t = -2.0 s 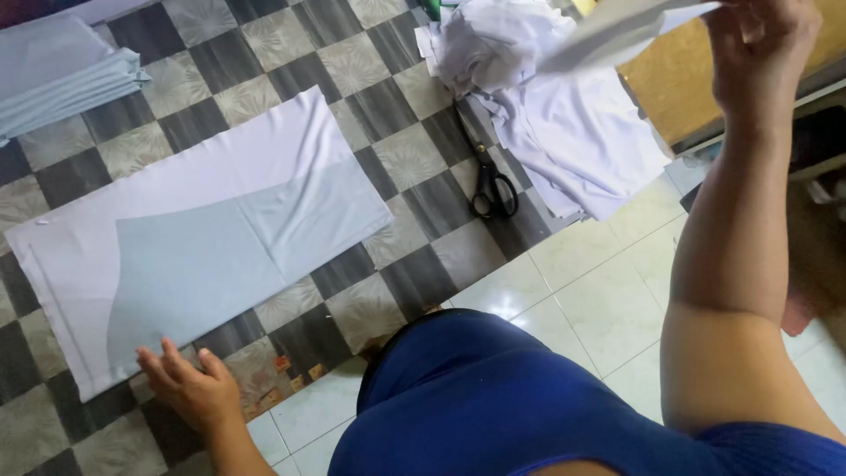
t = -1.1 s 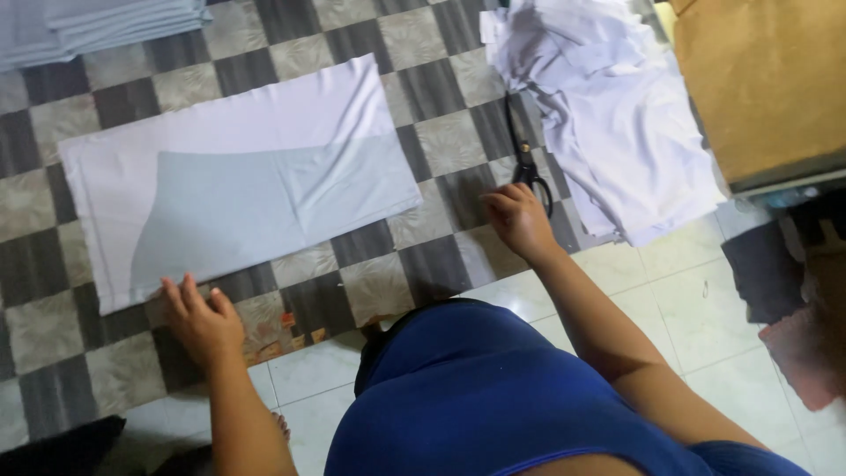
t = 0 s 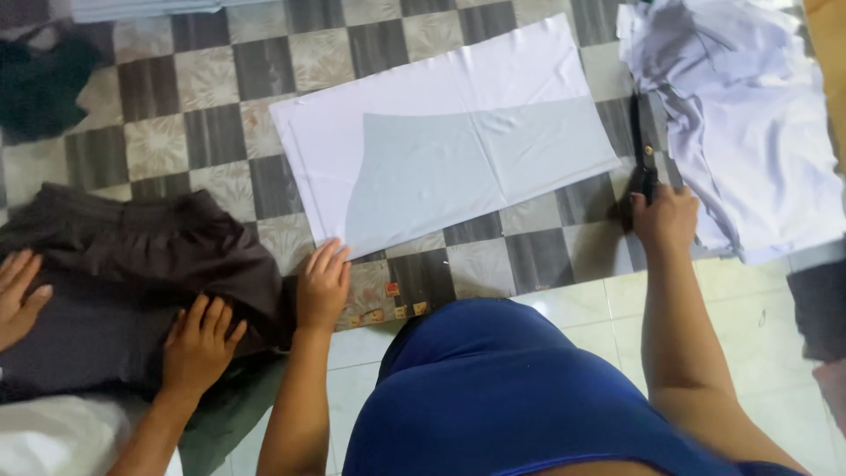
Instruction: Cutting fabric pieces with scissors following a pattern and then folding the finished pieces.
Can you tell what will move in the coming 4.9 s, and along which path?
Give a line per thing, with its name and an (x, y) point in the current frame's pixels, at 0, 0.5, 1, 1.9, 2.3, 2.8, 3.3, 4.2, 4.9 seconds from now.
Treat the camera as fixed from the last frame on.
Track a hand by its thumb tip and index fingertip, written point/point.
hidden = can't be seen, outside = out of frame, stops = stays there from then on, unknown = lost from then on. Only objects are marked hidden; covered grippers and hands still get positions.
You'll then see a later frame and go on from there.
black tailor's scissors: (648, 156) (650, 189) (748, 354) (701, 359) (553, 312) (467, 362) (458, 333) (458, 312) (453, 317)
folded white fabric with pale blue panel: (443, 143) (448, 138) (447, 137) (532, 129) (501, 138) (468, 152) (453, 158) stops
left hand: (345, 260)/(348, 250) (367, 240)/(364, 226) (568, 194)/(588, 164) (612, 225)/(637, 195) (421, 283)/(425, 260) (418, 282)/(419, 277) stops
right hand: (636, 193)/(658, 192) (633, 218)/(639, 220) (703, 397)/(700, 383) (675, 412)/(677, 393) (554, 375)/(555, 347) (465, 403)/(466, 401) (456, 369)/(461, 369) (462, 349)/(468, 349) (454, 356)/(460, 360)

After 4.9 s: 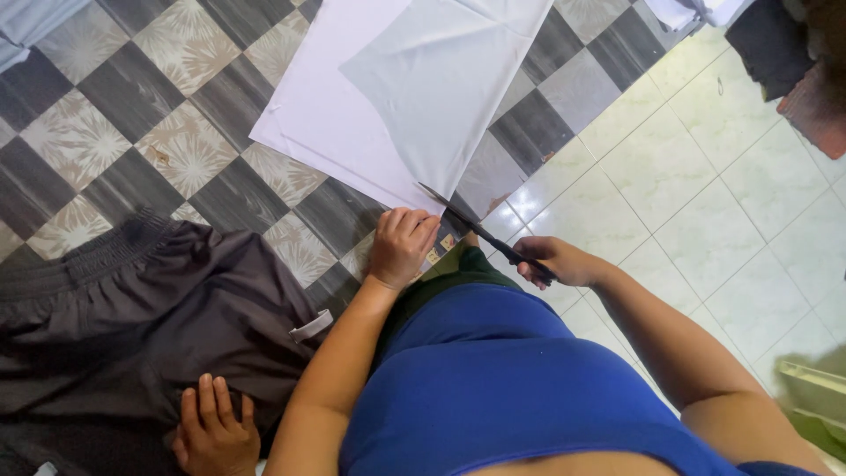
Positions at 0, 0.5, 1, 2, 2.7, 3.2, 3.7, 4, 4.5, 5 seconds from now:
black tailor's scissors: (485, 235) (480, 242) (467, 240) (446, 224) (442, 225) (426, 202) (417, 199) (417, 200) (415, 192) (403, 172)
left hand: (437, 223)/(438, 220) (437, 223)/(438, 218) (434, 220)/(433, 217) (428, 218)/(428, 216) (426, 218)/(427, 214) (423, 217)/(423, 215) (369, 173)/(352, 142) (336, 169)/(292, 131) stops
right hand: (511, 267)/(516, 268) (499, 279)/(506, 278) (494, 274)/(498, 279) (462, 262)/(468, 267) (455, 267)/(462, 272) (440, 237)/(445, 244) (429, 242)/(434, 249) (425, 246)/(431, 251) (429, 235)/(432, 243) (410, 213)/(416, 222)

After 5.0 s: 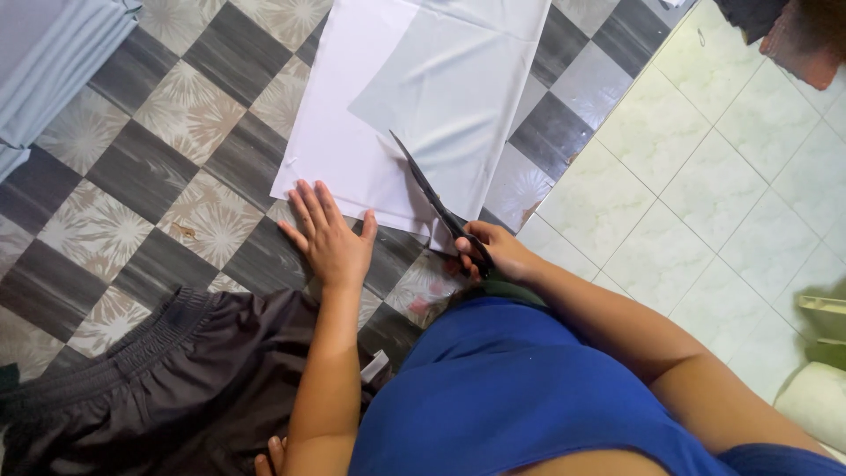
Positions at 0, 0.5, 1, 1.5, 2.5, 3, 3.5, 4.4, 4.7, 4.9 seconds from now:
black tailor's scissors: (438, 204) (439, 199) (447, 193) (444, 181) (429, 164) (411, 144) (409, 142) (385, 125) (377, 119) (397, 108)
right hand: (453, 245)/(458, 250) (459, 239)/(465, 241) (469, 236)/(475, 232) (469, 219)/(476, 222) (460, 204)/(467, 201) (441, 181)/(450, 179) (441, 181)/(449, 177) (418, 163)/(425, 157) (407, 154)/(414, 152) (420, 157)/(426, 146)

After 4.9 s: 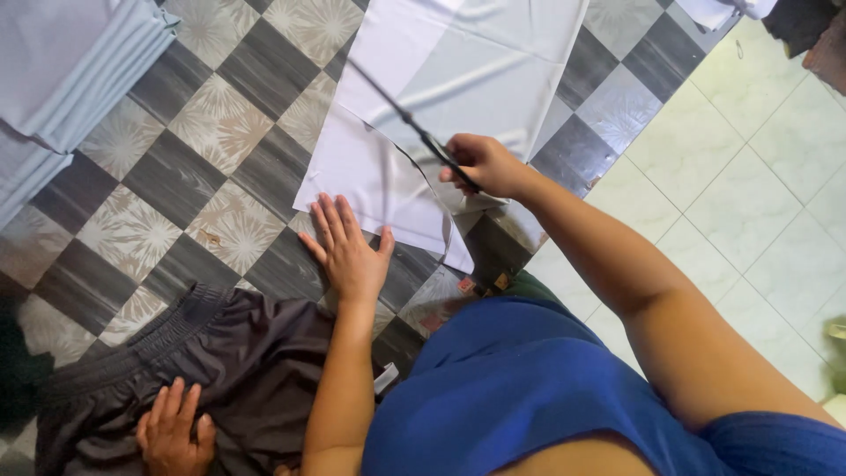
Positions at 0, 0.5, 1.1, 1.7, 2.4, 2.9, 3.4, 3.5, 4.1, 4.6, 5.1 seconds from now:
black tailor's scissors: (418, 130) (612, 128) (764, 55) outside (711, 98) (604, 8) (623, 84) (629, 109) (614, 77) (657, 70) (599, 99)
folded white fabric with pale blue panel: (452, 73) (452, 73) (452, 73) outside (596, 42) (560, 77) (523, 76) (521, 80) (444, 119) (402, 55) (420, 54)
small curved white fabric offcut: (374, 192) (425, 212) hidden hidden hidden hidden hidden hidden hidden hidden hidden
left hand: (385, 230)/(341, 198) (416, 209)/(409, 190) outside (551, 115)/(514, 91) (482, 201)/(462, 160) (446, 175)/(395, 184) (392, 136)/(340, 119) (387, 132)/(336, 110) (417, 35)/(369, 15) outside (446, 168)/(405, 143)
right hand: (438, 179)/(445, 168) (613, 193)/(619, 181) (760, 115)/(756, 113) (708, 49)/(712, 23) (759, 136)/(747, 119) (653, 49)/(650, 17) (663, 133)/(663, 111) (662, 158)/(667, 138) (649, 130)/(650, 103) (686, 127)/(700, 115) (639, 137)/(635, 123)

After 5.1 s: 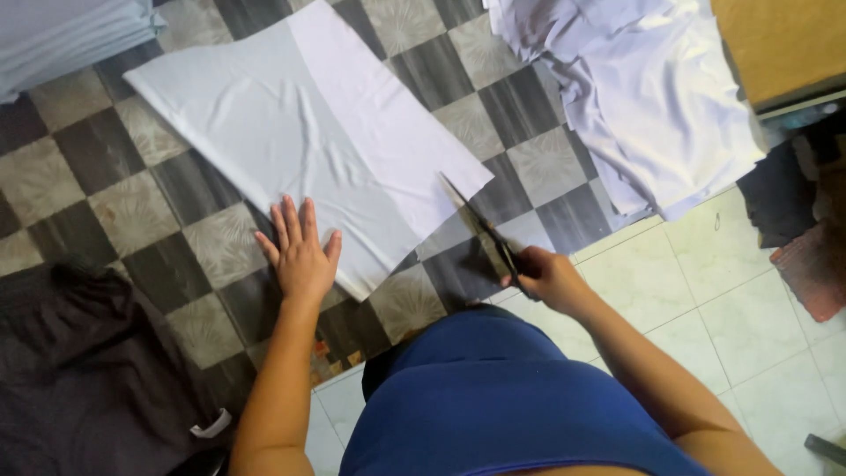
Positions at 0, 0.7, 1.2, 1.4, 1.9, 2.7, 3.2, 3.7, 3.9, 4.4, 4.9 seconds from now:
black tailor's scissors: (490, 234) (497, 304) (496, 307) (497, 308) (497, 272) (503, 299) (495, 303) (474, 291) (466, 286) stops
folded white fabric with pale blue panel: (315, 143) (325, 154) (324, 157) (325, 159) (317, 157) (316, 152) (321, 159) stops
left hand: (337, 237)/(307, 202) (356, 302)/(366, 290) (355, 304)/(357, 300) (352, 311)/(356, 305) (300, 260)/(286, 247) (332, 254)/(315, 230) (392, 269)/(388, 270) stops
right hand: (509, 282)/(515, 267) (521, 338)/(523, 332) (523, 340)/(518, 329) (523, 340)/(520, 333) (519, 321)/(528, 308) (528, 331)/(536, 326) (525, 321)/(524, 327) (496, 316)/(501, 317) (489, 315)/(496, 313) (485, 316)/(493, 313) (485, 321)/(493, 321)

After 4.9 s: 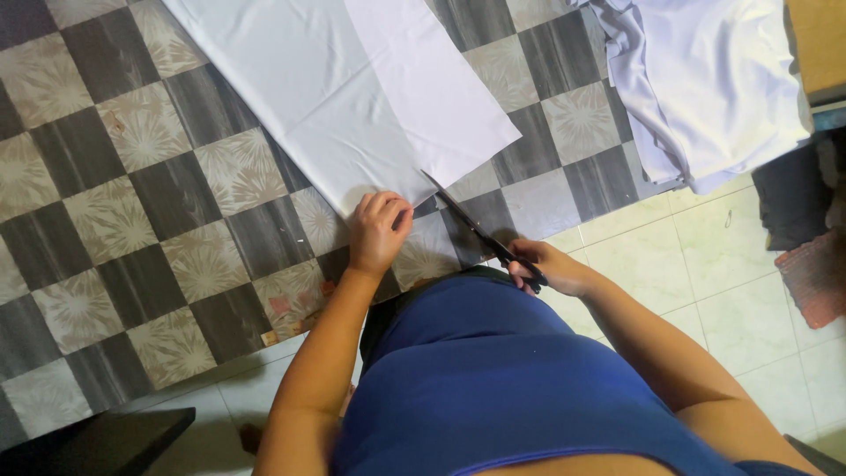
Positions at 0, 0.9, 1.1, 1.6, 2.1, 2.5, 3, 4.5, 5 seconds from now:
black tailor's scissors: (480, 233) (445, 222) (444, 221) (444, 218) (445, 223) (445, 222) (431, 194) (415, 165) (405, 141)
left hand: (408, 211)/(407, 210) (402, 209)/(400, 209) (400, 209)/(397, 208) (402, 208)/(399, 200) (341, 223)/(309, 173) stops
right hand: (501, 266)/(507, 270) (467, 254)/(465, 267) (471, 254)/(470, 267) (457, 260)/(462, 267) (453, 266)/(461, 270) (453, 266)/(461, 270) (437, 231)/(445, 240) (418, 204)/(429, 212) (410, 179)/(419, 189)

